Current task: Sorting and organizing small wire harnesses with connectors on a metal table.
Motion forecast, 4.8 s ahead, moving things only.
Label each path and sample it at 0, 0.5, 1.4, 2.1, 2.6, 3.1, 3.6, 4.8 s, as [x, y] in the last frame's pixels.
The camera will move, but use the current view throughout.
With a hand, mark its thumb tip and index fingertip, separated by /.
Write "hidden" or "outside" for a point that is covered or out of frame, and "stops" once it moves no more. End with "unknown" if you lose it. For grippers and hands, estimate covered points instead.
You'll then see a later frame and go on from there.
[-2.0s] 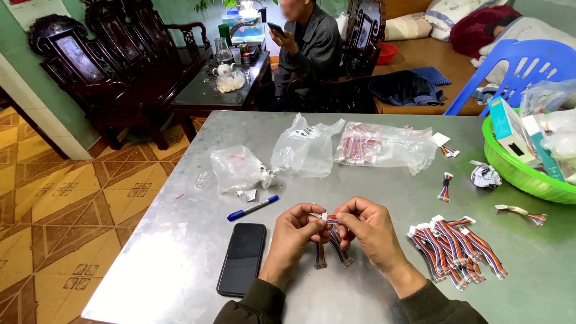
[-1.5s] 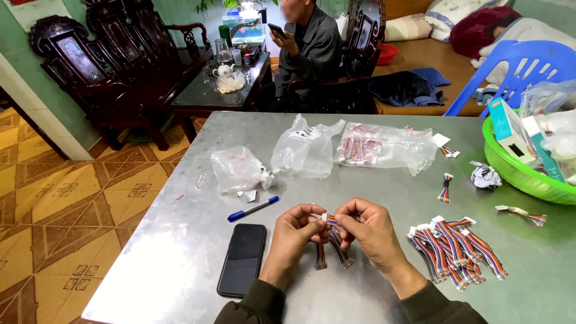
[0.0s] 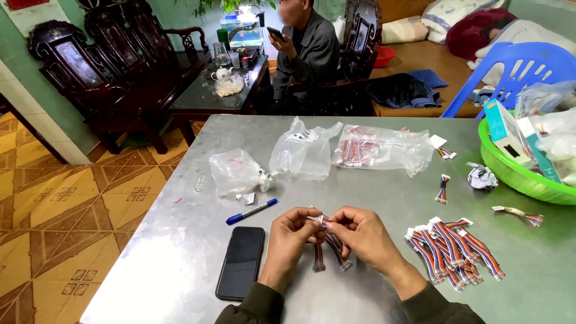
multicolored wire harness with white connector: [328, 224] [329, 225] [447, 239] stops
multicolored ribbon wire harness: hidden [320, 218] [320, 218] [322, 219] [330, 209] [340, 210] [338, 213] [343, 211]
left hand: [318, 222]/[322, 215] [321, 219]/[323, 220] [302, 209]/[303, 203] [303, 211]/[304, 203] [323, 221]/[321, 217] [333, 229]/[333, 234] [333, 229]/[334, 236] [335, 232]/[332, 241]
right hand: [326, 224]/[329, 232] [328, 224]/[333, 233] [443, 227]/[448, 228] [329, 226]/[332, 220] [332, 219]/[333, 219] [328, 221]/[328, 226] [325, 223]/[336, 230] [328, 222]/[337, 229]

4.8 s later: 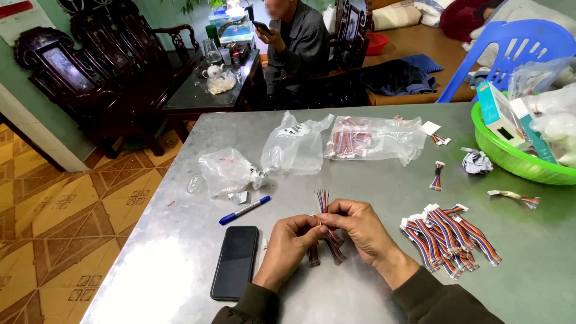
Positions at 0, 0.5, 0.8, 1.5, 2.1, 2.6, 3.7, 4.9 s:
multicolored ribbon wire harness: [323, 208] [321, 206] [323, 205] [316, 220] [318, 223] [327, 216] [331, 217] [342, 218]
left hand: [326, 227]/[324, 235] [323, 225]/[322, 231] [324, 226]/[322, 233] [315, 216]/[317, 219] [315, 216]/[313, 220] [336, 236]/[330, 234] [337, 235]/[329, 242] [339, 241]/[336, 250]
right hand: [319, 217]/[329, 223] [316, 219]/[321, 221] [316, 217]/[320, 222] [316, 231]/[331, 236] [320, 241]/[320, 241] [321, 220]/[327, 226] [325, 215]/[341, 223] [331, 209]/[345, 217]

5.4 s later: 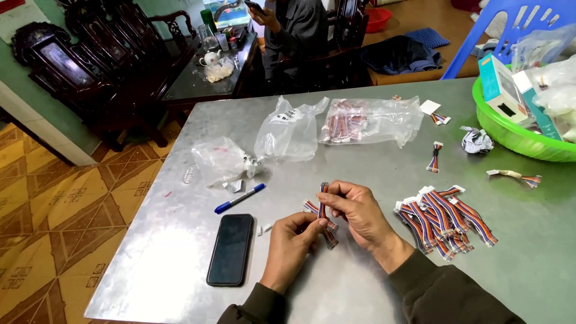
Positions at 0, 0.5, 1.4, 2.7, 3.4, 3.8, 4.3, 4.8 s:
multicolored ribbon wire harness: [322, 202] [321, 203] [306, 194] [310, 197] stops
left hand: [326, 219]/[328, 227] [328, 219]/[326, 230] [310, 210]/[311, 212] [312, 213]/[312, 218] [314, 214]/[314, 217] stops
right hand: [318, 196]/[330, 205] [316, 197]/[329, 207] [310, 208]/[310, 208] stops

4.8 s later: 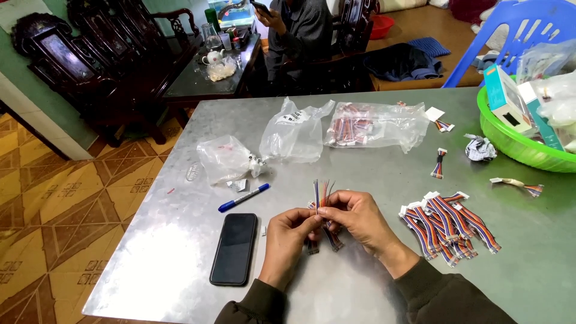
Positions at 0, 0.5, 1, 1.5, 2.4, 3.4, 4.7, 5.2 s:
multicolored ribbon wire harness: [321, 199] [321, 198] [322, 198] [322, 197] [320, 198] [346, 195] [346, 193] [341, 198]
left hand: [321, 216]/[324, 217] [319, 215]/[322, 215] [319, 215]/[323, 217] [317, 214]/[319, 213] [316, 212]/[318, 212] [278, 227]/[270, 218] [310, 207]/[312, 198] [310, 209]/[312, 197]
right hand: [318, 209]/[321, 212] [319, 207]/[324, 214] [318, 209]/[321, 212] [319, 206]/[321, 211] [322, 206]/[322, 209] [335, 191]/[337, 193] [330, 199]/[333, 201] [326, 204]/[324, 206]

